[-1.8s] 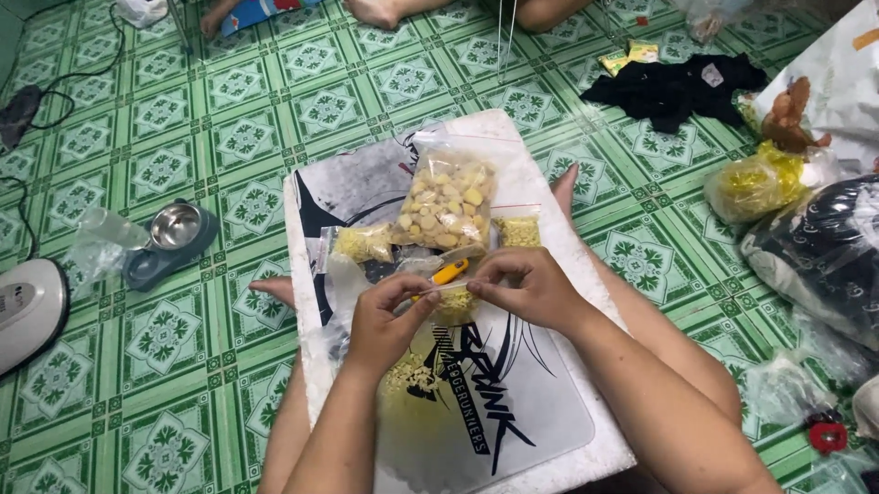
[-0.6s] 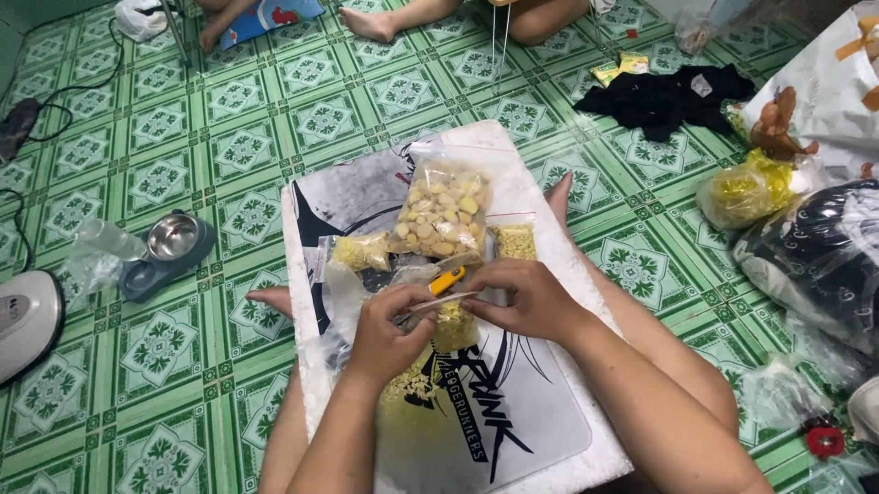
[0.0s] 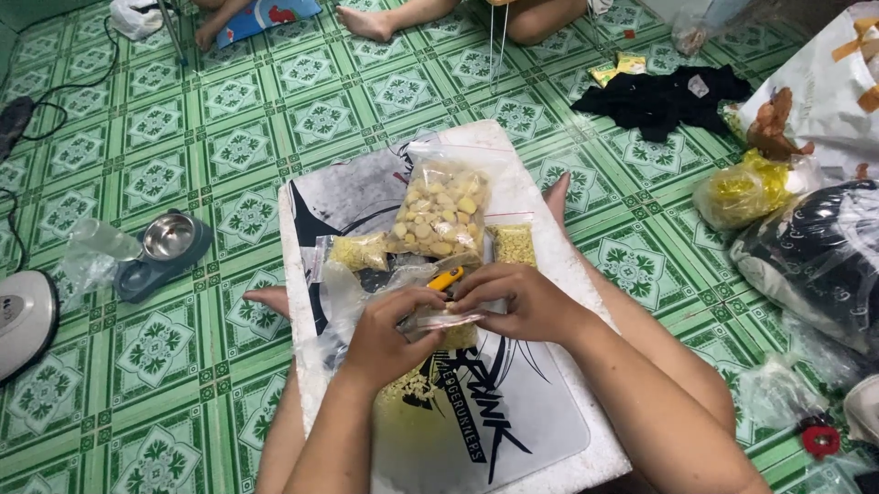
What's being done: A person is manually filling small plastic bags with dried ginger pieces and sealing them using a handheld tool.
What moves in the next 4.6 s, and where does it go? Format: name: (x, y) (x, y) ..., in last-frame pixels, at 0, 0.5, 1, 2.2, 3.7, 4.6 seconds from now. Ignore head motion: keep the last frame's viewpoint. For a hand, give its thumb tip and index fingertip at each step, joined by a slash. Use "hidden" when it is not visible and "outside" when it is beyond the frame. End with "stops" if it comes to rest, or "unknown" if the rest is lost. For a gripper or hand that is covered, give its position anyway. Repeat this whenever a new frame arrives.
left hand: (440, 331)/(446, 309) (439, 315)/(437, 312) (446, 336)/(442, 323) (442, 334)/(435, 325) (436, 301)/(442, 298) (448, 314)/(447, 315)
right hand: (470, 318)/(460, 311) (464, 323)/(458, 318) (467, 333)/(459, 315) (462, 335)/(455, 317) (457, 298)/(454, 297) (459, 305)/(461, 312)

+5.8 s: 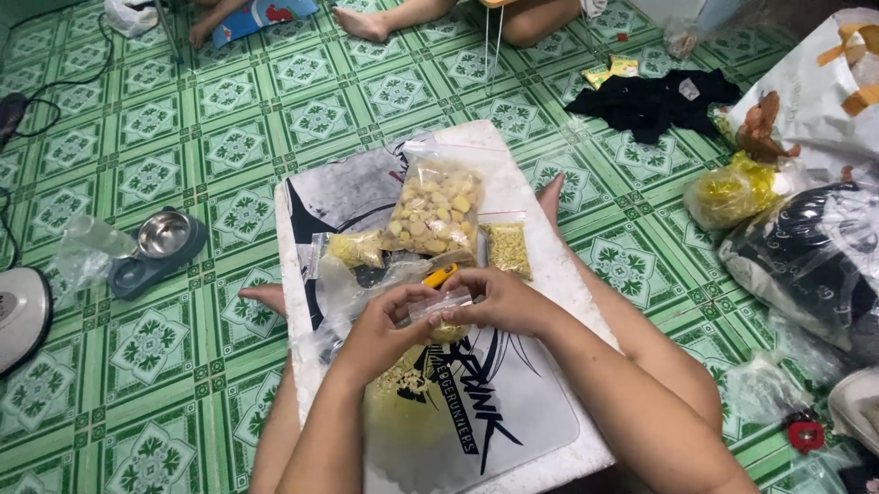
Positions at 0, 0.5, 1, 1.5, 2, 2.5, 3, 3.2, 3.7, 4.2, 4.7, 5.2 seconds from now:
small zip bag of chopped ginger: (445, 320) (450, 325) (449, 325) (453, 326) (448, 318) (450, 321) (449, 318) (446, 318) (448, 324) (457, 307) (454, 301) (447, 310)
left hand: (439, 318)/(437, 293) (443, 329)/(438, 304) (444, 325)/(439, 307) (443, 337)/(440, 311) (437, 319)/(439, 299) (435, 317)/(438, 301) (436, 313)/(435, 293) (431, 302)/(435, 293) (425, 296)/(433, 291) (419, 296)/(425, 289) (422, 300)/(420, 292) (429, 315)/(430, 305)
right hand: (446, 317)/(442, 294) (464, 324)/(464, 316) (467, 325)/(465, 315) (458, 325)/(455, 310) (453, 315)/(464, 312) (468, 316)/(475, 316) (459, 314)/(458, 305) (461, 328)/(453, 294) (468, 304)/(465, 305) (479, 275)/(473, 275) (473, 279)/(470, 284) (459, 302)/(454, 299)

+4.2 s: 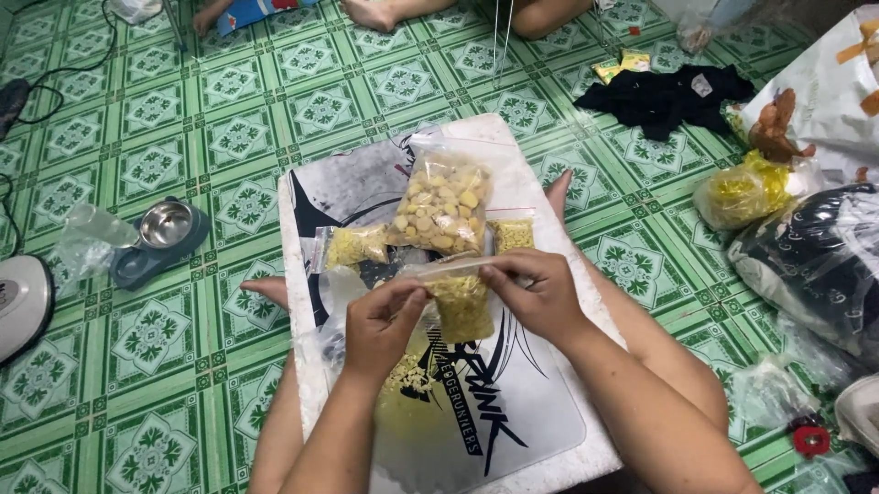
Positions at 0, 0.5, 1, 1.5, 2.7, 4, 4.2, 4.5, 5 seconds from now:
small zip bag of chopped ginger: (460, 303) (457, 297) (449, 306) (464, 326) (453, 324) (464, 325) stops
left hand: (421, 292)/(427, 285) (424, 295)/(422, 287) (430, 310)/(433, 300) (447, 313)/(442, 306) (456, 328)/(451, 298) (453, 330)/(455, 316) (452, 338)/(450, 314) stops
right hand: (483, 271)/(477, 270) (477, 275)/(474, 280) (462, 298)/(456, 295) (459, 298)/(452, 298) (464, 300)/(457, 296) (467, 327)/(454, 299) (470, 334)/(451, 285) (470, 332)/(452, 289) (464, 328)/(452, 299)

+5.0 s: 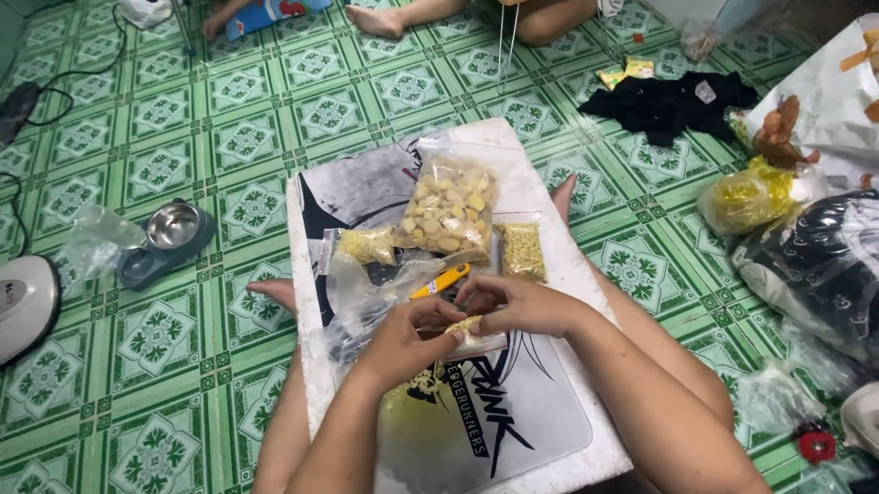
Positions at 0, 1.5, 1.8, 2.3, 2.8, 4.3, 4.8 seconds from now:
small zip bag of chopped ginger: (471, 335) (473, 329) (467, 328) (465, 333) (461, 316) (459, 298) (465, 309)
left hand: (460, 342)/(460, 324) (464, 328)/(463, 311) (463, 356)/(463, 314) (451, 313)/(458, 315) (469, 347)/(454, 282) (476, 342)/(421, 255) (469, 353)/(449, 270)
right hand: (472, 332)/(459, 302) (477, 320)/(466, 295) (490, 368)/(461, 304) (479, 316)/(486, 318) (479, 297)/(481, 301) (460, 341)/(456, 270) (468, 348)/(460, 280)

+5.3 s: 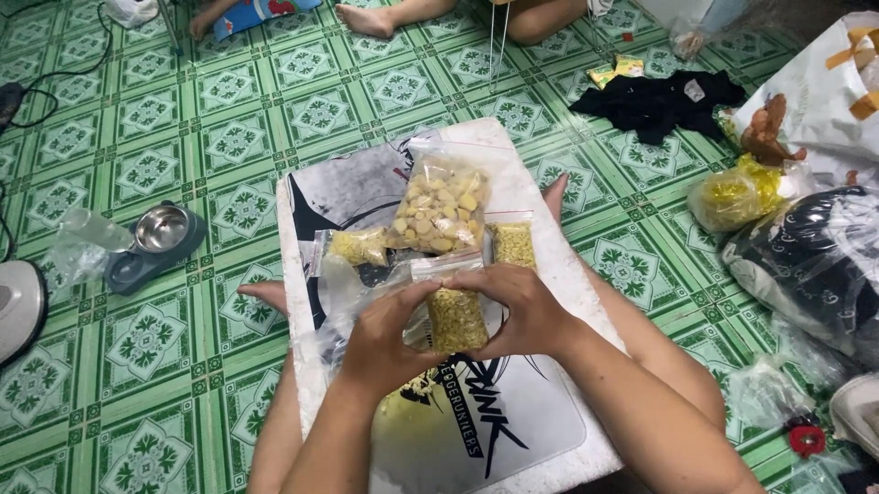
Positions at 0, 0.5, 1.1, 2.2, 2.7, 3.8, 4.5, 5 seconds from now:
small zip bag of chopped ginger: (455, 310) (451, 306) (446, 307) (452, 322) (452, 320) (760, 421) (665, 88) (565, 81)
left hand: (458, 345)/(441, 282) (454, 342)/(437, 278) (462, 362)/(430, 271) (438, 307)/(441, 302) (429, 299)/(437, 294) (442, 300)/(443, 271) (449, 315)/(455, 290) (443, 316)/(455, 293)
right hand: (461, 347)/(447, 282) (457, 344)/(446, 278) (460, 365)/(454, 269) (461, 291)/(459, 294) (449, 325)/(448, 292) (569, 164)/(577, 159) (757, 162)/(765, 146) (531, 306)/(522, 262)

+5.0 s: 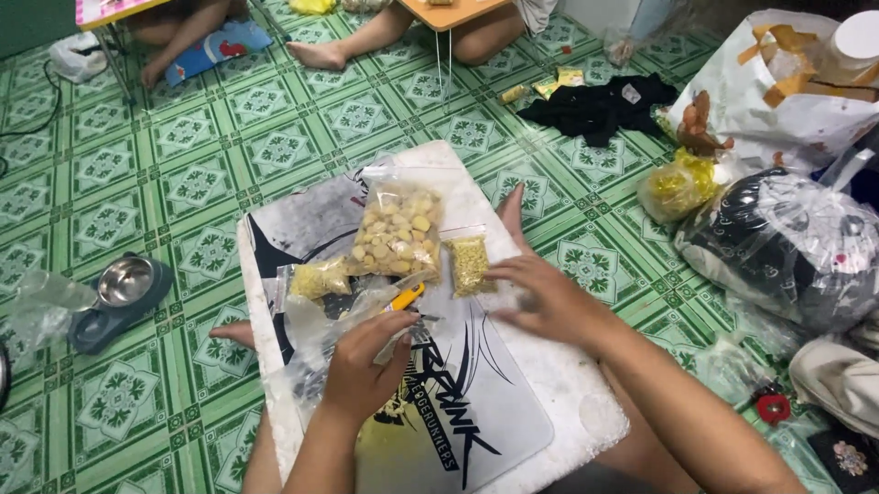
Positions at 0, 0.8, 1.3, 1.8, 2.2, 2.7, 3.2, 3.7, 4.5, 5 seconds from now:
small zip bag of chopped ginger: (470, 263) (431, 320) (412, 349) (410, 339) (413, 347) stops
left hand: (407, 339)/(415, 316) (398, 328)/(409, 298) (396, 327)/(414, 312) (396, 329)/(396, 319) (401, 343)/(399, 331) (397, 340)/(407, 328) (389, 340)/(401, 331) (391, 342)/(398, 334) (386, 342)/(388, 334) (383, 346)/(383, 341)
right hand: (494, 318)/(481, 277) (434, 361)/(439, 318) (407, 322)/(409, 312) (422, 317)/(425, 314) (412, 329)/(423, 330) (419, 329)/(431, 330) (415, 344)/(411, 337) (410, 334)/(402, 332) (424, 325)/(430, 326) (429, 328)/(423, 325)

